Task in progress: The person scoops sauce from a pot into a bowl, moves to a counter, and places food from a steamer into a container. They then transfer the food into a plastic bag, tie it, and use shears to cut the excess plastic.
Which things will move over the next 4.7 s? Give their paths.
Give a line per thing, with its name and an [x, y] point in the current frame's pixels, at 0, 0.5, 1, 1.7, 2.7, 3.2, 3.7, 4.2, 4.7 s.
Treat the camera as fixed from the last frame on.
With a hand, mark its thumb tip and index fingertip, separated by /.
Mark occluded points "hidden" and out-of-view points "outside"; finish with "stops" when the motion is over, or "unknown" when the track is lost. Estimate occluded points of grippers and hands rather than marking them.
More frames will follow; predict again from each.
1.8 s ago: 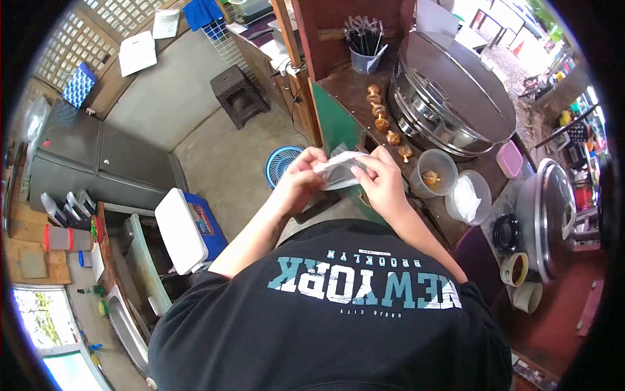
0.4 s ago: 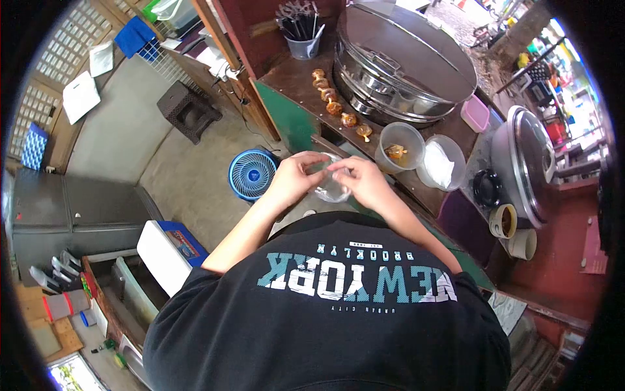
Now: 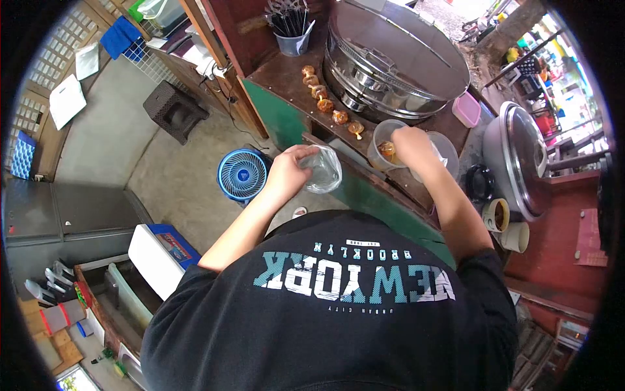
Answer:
clear plastic bag: [322, 170] [331, 163] [376, 153] [403, 155] [415, 120] [448, 116] [445, 125] [449, 117] [462, 122]
small orange sauce packet: [387, 150] [388, 149] [426, 124] [419, 146] hidden hidden [429, 145] [439, 159] [444, 171]
left hand: [308, 172]/[315, 150] [317, 170]/[323, 147] [360, 157]/[371, 135] [399, 152]/[407, 142] [397, 100]/[409, 101] [475, 106]/[475, 99] [424, 129]/[422, 116] [457, 147]/[452, 122] [487, 101]/[472, 85]
right hand: [401, 143]/[402, 144] [395, 143]/[398, 143] [440, 123]/[440, 119] [425, 147]/[425, 142] [449, 131]/[450, 124] [445, 141]/[473, 92] [460, 119]/[470, 105] [481, 127]/[473, 99] [432, 141]/[419, 139]

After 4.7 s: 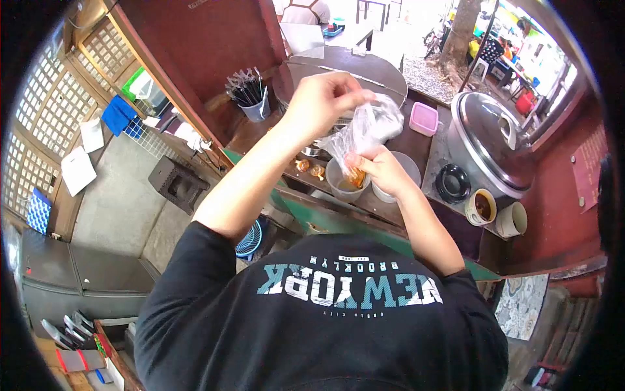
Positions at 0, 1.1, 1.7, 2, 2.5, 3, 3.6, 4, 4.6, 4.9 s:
clear plastic bag: [365, 130] [340, 150] [312, 149] [298, 156] [338, 190] [348, 164] [330, 164] [341, 178] [317, 188] [321, 174]
small orange sauce packet: [355, 177] [342, 202] [353, 201] [361, 202] [340, 194] [336, 180] [324, 169] [326, 182] [328, 203] [323, 181]
left hand: [369, 102]/[358, 95] [351, 157]/[354, 168] [276, 101]/[280, 102] [346, 204]/[363, 177] [346, 179]/[334, 183] [329, 164]/[344, 160] [354, 189]/[354, 193] [338, 176]/[330, 180] [326, 213]/[323, 188] [335, 188]/[328, 168]
right hand: [349, 157]/[343, 160] [347, 166]/[328, 181] [342, 173]/[351, 197] [348, 178]/[343, 197] [340, 187]/[341, 179] [346, 172]/[340, 169] [337, 161]/[331, 162] [346, 187]/[339, 182] [360, 212]/[328, 196] [368, 195]/[332, 176]

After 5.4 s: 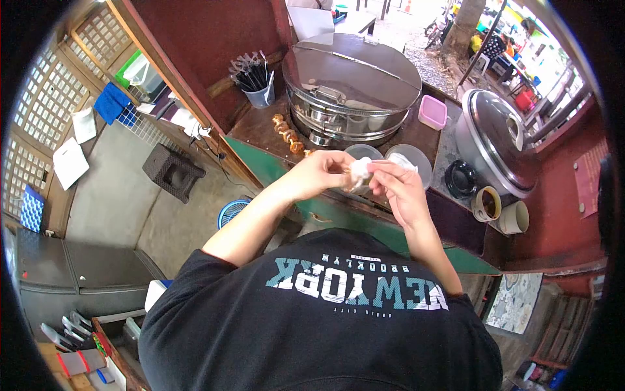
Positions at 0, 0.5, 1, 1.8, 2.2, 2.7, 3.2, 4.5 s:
clear plastic bag: [359, 171] [377, 170] [385, 160] [392, 161] [393, 163] [403, 156] [409, 161] [431, 154]
small orange sauce packet: [358, 185] [365, 192] [371, 180] [377, 180] [377, 177] [376, 176] [387, 183] [398, 199]
left hand: [357, 180]/[361, 171] [370, 185]/[372, 185] [383, 169]/[382, 160] [387, 161]/[392, 157] [386, 156]/[390, 159] [394, 159]/[398, 164] [401, 168]/[403, 177] [408, 185]/[412, 194]
right hand: [380, 173]/[368, 161] [387, 163]/[398, 147] [388, 160]/[398, 142] [404, 146]/[402, 142] [399, 151]/[399, 147] [404, 148]/[401, 141] [415, 148]/[411, 147] [437, 158]/[427, 166]

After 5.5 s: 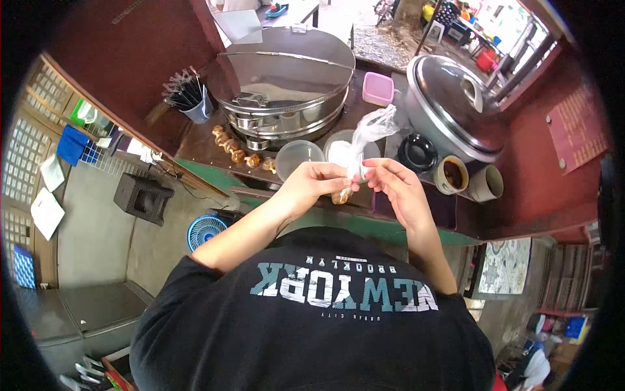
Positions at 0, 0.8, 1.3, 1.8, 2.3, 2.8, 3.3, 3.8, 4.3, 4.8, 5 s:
clear plastic bag: [358, 149] [291, 118] [284, 126] [311, 121] [286, 124] [259, 126] [284, 141] [322, 179] [282, 171] [203, 135] [214, 140]
small orange sauce packet: [341, 196] [298, 188] [302, 199] [315, 188] [294, 193] [267, 185] [282, 210] [303, 241] [282, 221] [220, 150] [228, 162]
scissors with light blue handles: hidden hidden hidden hidden [388, 214] [349, 235] [369, 220] [358, 220] [357, 216] [354, 201] [342, 192]
left hand: [347, 182]/[355, 181] [288, 171]/[286, 168] [290, 180]/[292, 180] [307, 172]/[313, 167] [294, 176]/[298, 155] [266, 163]/[273, 145] [287, 195]/[294, 168] [315, 226]/[328, 183] [284, 207]/[287, 165] [215, 148]/[205, 131] [229, 156]/[219, 138]

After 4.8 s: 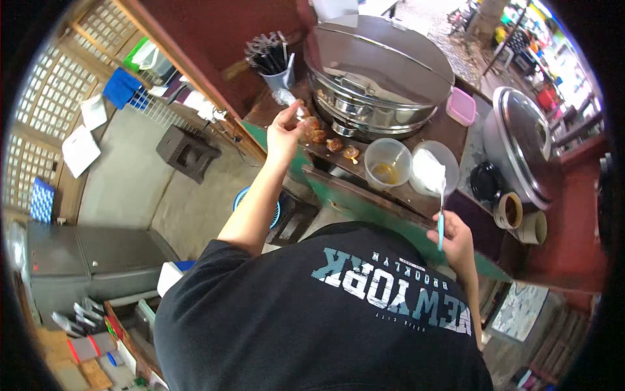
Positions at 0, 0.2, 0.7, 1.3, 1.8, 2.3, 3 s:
clear plastic bag: [294, 106] [307, 115] [333, 137] [401, 137] [408, 141] [404, 141] [373, 162]
small orange sauce packet: [311, 126] [318, 142] [338, 174] hidden hidden hidden [390, 169]
scissors with light blue handles: [441, 217] [428, 204] [405, 186] [519, 256] [531, 285] [527, 279] [521, 194]
tall clear plastic tub with sauce residue: [388, 163] [388, 163] [385, 166] [492, 220] [528, 252] [527, 264] [505, 170]
left hand: [306, 123]/[297, 102] [319, 136]/[312, 114] [341, 169]/[343, 146] [389, 171]/[403, 155] [385, 174]/[408, 156] [386, 173]/[401, 155] [373, 187]/[378, 178]
right hand: [430, 235]/[435, 221] [415, 212]/[425, 200] [399, 190]/[405, 177] [502, 250]/[513, 249] [526, 278]/[535, 277] [523, 280]/[531, 278] [511, 194]/[520, 187]

